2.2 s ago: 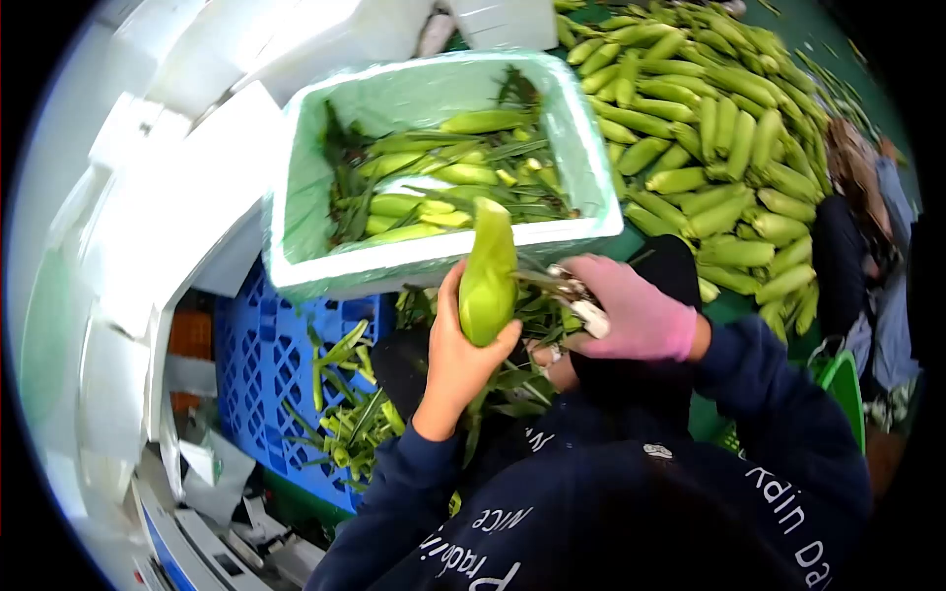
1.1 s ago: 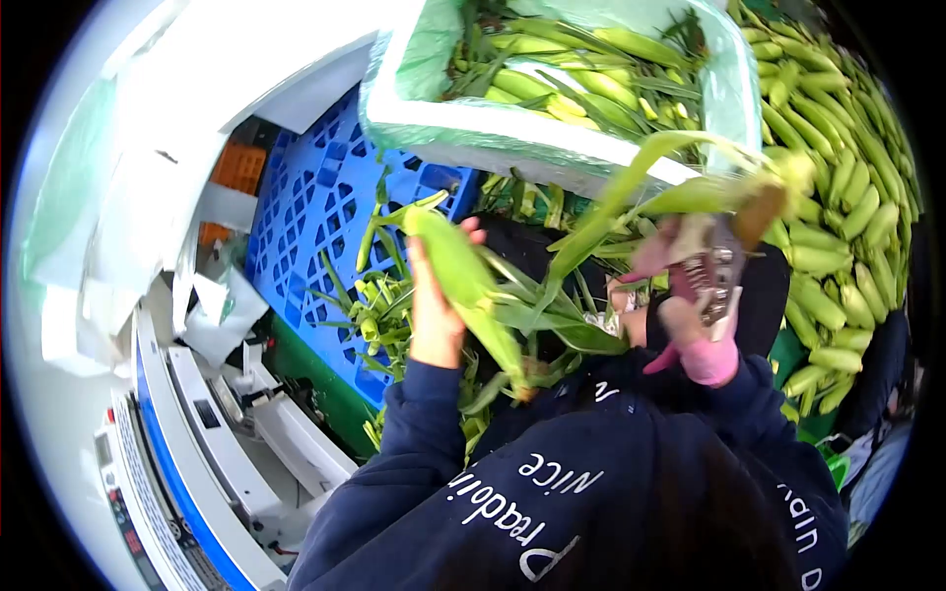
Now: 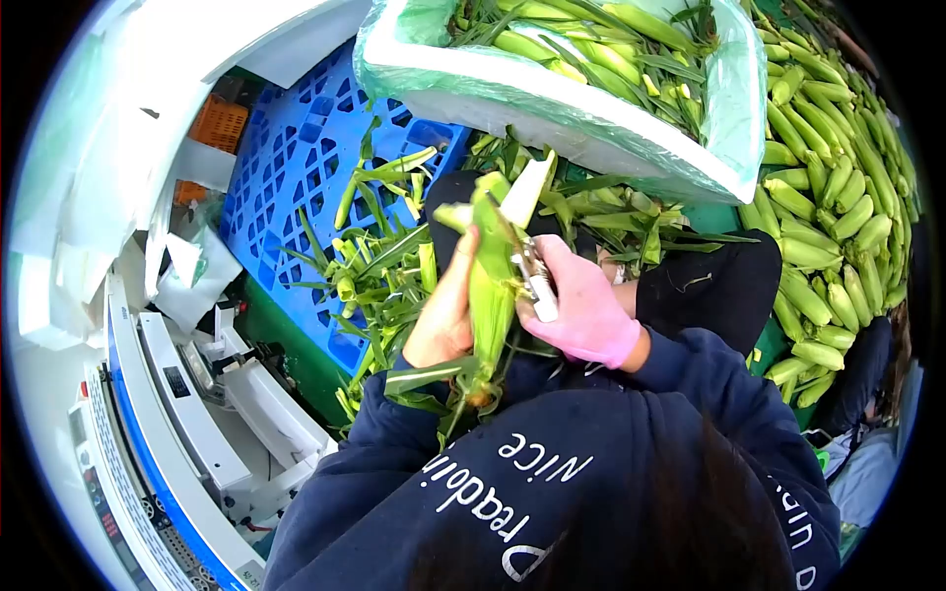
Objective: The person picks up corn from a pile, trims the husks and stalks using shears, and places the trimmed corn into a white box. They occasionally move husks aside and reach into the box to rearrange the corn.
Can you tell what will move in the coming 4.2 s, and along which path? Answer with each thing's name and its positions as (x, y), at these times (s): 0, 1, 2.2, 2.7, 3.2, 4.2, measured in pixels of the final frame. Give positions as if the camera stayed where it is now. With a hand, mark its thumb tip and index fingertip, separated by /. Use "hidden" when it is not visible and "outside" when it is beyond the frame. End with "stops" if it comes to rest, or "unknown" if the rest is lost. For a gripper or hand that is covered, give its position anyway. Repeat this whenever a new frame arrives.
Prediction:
pink-handled pruning shears: (532, 273) (662, 294) (604, 261) (641, 257) (803, 283) (794, 291)
ear of corn: (494, 281) (746, 234) (497, 286) (511, 304) (748, 263) hidden
left hand: (464, 230)/(509, 234) (401, 161)/(381, 135) (515, 243)/(519, 219) (541, 312)/(554, 252) (707, 121)/(702, 83) (723, 59)/(717, 78)
right hand: (521, 302)/(528, 253) (689, 273)/(647, 276) (604, 305)/(591, 249) (644, 311)/(626, 293) (799, 276)/(775, 243) (795, 290)/(783, 273)

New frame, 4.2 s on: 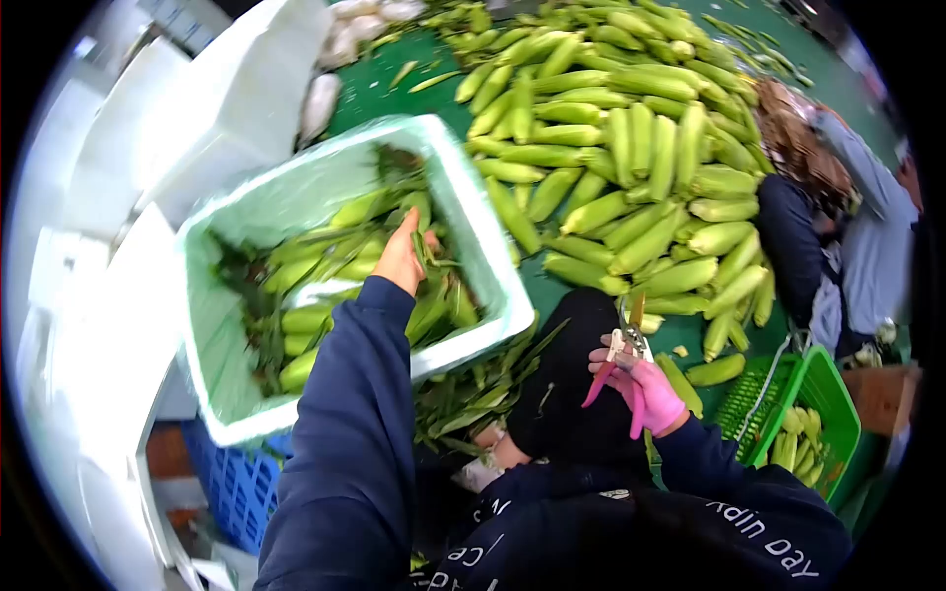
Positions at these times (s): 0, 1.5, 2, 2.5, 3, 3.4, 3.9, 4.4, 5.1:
pink-handled pruning shears: (627, 349) (394, 540) (476, 514) (485, 468) (434, 489) (496, 458) (426, 509) (431, 510) (524, 439)
ear of corn: (418, 229) (354, 530) (396, 529) (387, 554) (381, 517) (336, 516) (319, 548) (375, 569) (470, 457)
left hand: (414, 214)/(428, 230) (386, 579)/(374, 517) (386, 539)/(435, 539) (365, 537)/(359, 518) (345, 489)/(356, 464) (294, 497)/(320, 476) (323, 523)/(331, 503) (396, 541)/(403, 519) (523, 509)/(476, 451)
right hand: (623, 353)/(607, 340) (420, 570)/(391, 558) (462, 550)/(442, 504) (480, 504)/(442, 453) (441, 523)/(419, 481) (467, 494)/(471, 457) (443, 532)/(419, 502) (447, 535)/(442, 516) (497, 473)/(481, 433)

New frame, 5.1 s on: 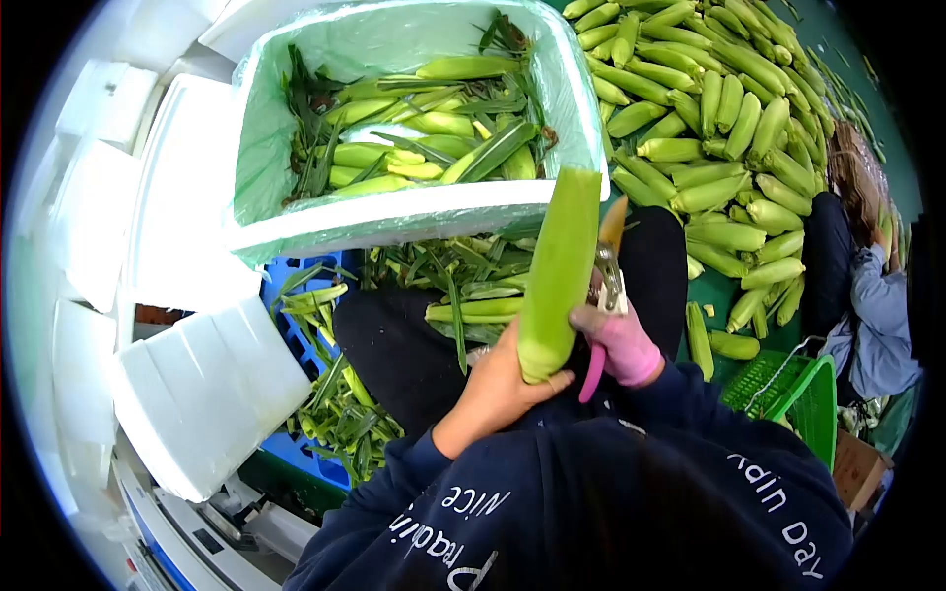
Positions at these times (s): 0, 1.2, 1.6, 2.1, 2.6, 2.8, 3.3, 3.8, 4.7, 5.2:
pink-handled pruning shears: (608, 281) hidden (776, 189) (679, 302) (526, 283) (516, 303) (518, 325) (507, 317) (468, 342) (479, 307)
ear of corn: (559, 273) hidden (818, 94) hidden hidden hidden hidden hidden hidden hidden
ear of corn: (492, 152) (492, 152) (502, 141) (476, 81) (414, 321) (434, 344) (428, 364) (407, 370) (335, 301) (368, 303)

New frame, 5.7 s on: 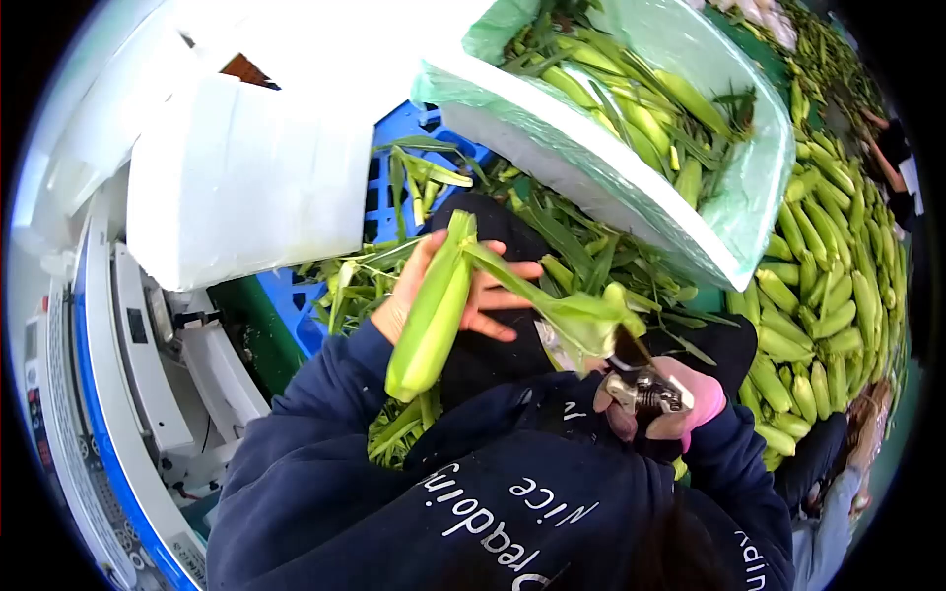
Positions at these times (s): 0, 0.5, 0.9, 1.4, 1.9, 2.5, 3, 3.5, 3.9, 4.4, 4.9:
pink-handled pruning shears: (643, 387) (642, 332) (810, 387) (710, 391) (737, 366) (667, 346) (612, 354) (641, 300) (601, 409) (647, 346) (741, 367)
ear of corn: (432, 313) (499, 319) (804, 356) hidden hidden hidden hidden hidden hidden hidden hidden
ear of corn: (687, 183) (687, 183) (687, 183) (664, 206) (729, 220) (567, 341) (533, 190) (578, 225) (552, 279) (435, 283) (717, 333)
left hand: (437, 221)/(510, 253) (499, 290)/(523, 277) (763, 196)/(759, 176) (689, 200)/(678, 153) (768, 187)/(758, 210) (597, 361)/(610, 344) (489, 138)/(518, 136) (532, 203)/(564, 196) (543, 218)/(593, 229) (410, 225)/(470, 205) (711, 318)/(695, 311)
right hand: (649, 440)/(599, 401) (623, 367)/(614, 323) (801, 389)/(798, 364) (709, 390)/(697, 376) (713, 389)/(730, 337) (662, 387)/(666, 361) (587, 382)/(622, 318) (618, 319)/(662, 269) (607, 443)/(585, 406) (645, 359)/(660, 342) (728, 371)/(721, 336)

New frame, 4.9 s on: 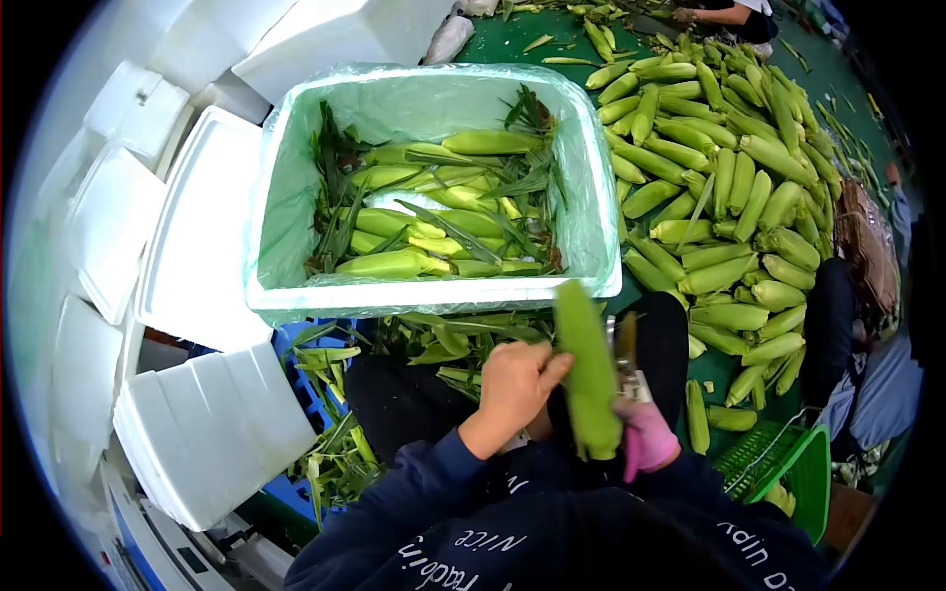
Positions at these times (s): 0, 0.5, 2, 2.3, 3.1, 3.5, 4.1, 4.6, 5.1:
pink-handled pruning shears: (630, 384) (775, 227) (565, 409) (569, 423) (517, 462) (502, 425) (496, 430) (486, 510) (479, 454)
ear of corn: (492, 267) (492, 267) (481, 382) (486, 428) (384, 400) (410, 400) (419, 399) (392, 454) (402, 486)
left hand: (567, 366)/(554, 367) (465, 226)/(457, 215) (501, 406)/(471, 366) (495, 456)/(483, 412) (345, 396)/(358, 367) (349, 412)/(375, 383) (343, 423)/(369, 386) (352, 391)/(406, 407) (367, 433)/(431, 436)
right hand: (610, 403)/(595, 368) (796, 232)/(774, 211) (553, 453)/(558, 405) (564, 457)/(551, 412) (513, 502)/(505, 445) (489, 470)/(492, 421) (485, 458)/(502, 430) (502, 523)/(483, 504) (487, 485)/(469, 453)

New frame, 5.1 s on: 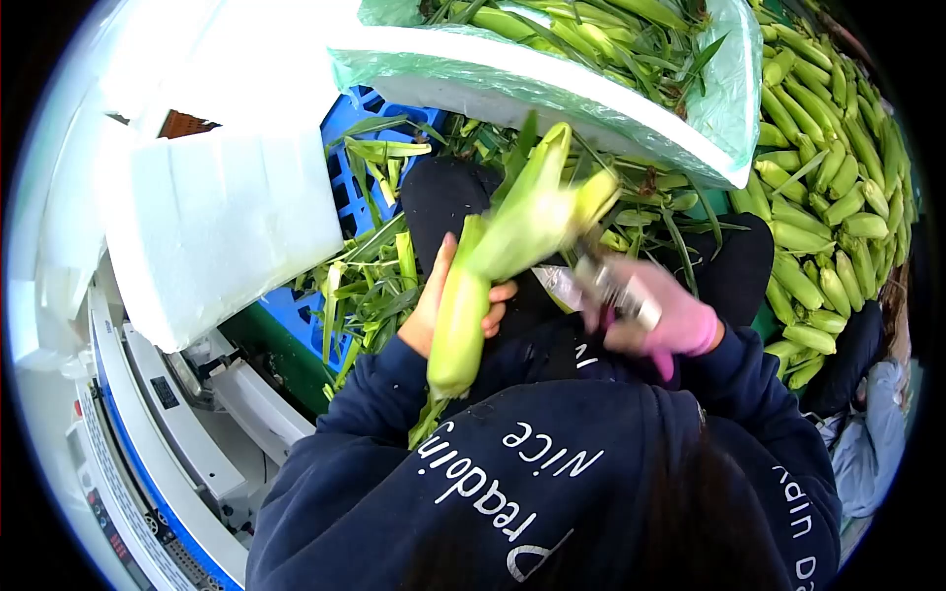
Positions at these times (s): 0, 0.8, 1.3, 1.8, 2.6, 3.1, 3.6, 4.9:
pink-handled pruning shears: (609, 285) (725, 270) (886, 235) (748, 320) (724, 236) (698, 262) (673, 282) (658, 293)
ear of corn: (461, 313) (690, 229) hidden hidden hidden hidden hidden hidden
ear of corn: hidden (655, 97) (655, 97) (619, 116) (605, 135) (593, 242) (547, 289) (535, 277)
loose corn husks: (532, 214) (529, 143) (532, 164) (520, 167) stops
left hand: (437, 234)/(514, 259) (624, 131)/(659, 137) (573, 168)/(535, 178) (604, 120)/(590, 104) (652, 166)/(615, 118) (603, 302)/(604, 242) (528, 282)/(585, 295) (547, 311)/(559, 234)
right hand: (612, 329)/(591, 283) (701, 292)/(692, 233) (890, 253)/(882, 216) (748, 317)/(730, 298) (709, 283)/(729, 208) (693, 320)/(675, 243) (656, 325)/(652, 291) (652, 332)/(669, 277)

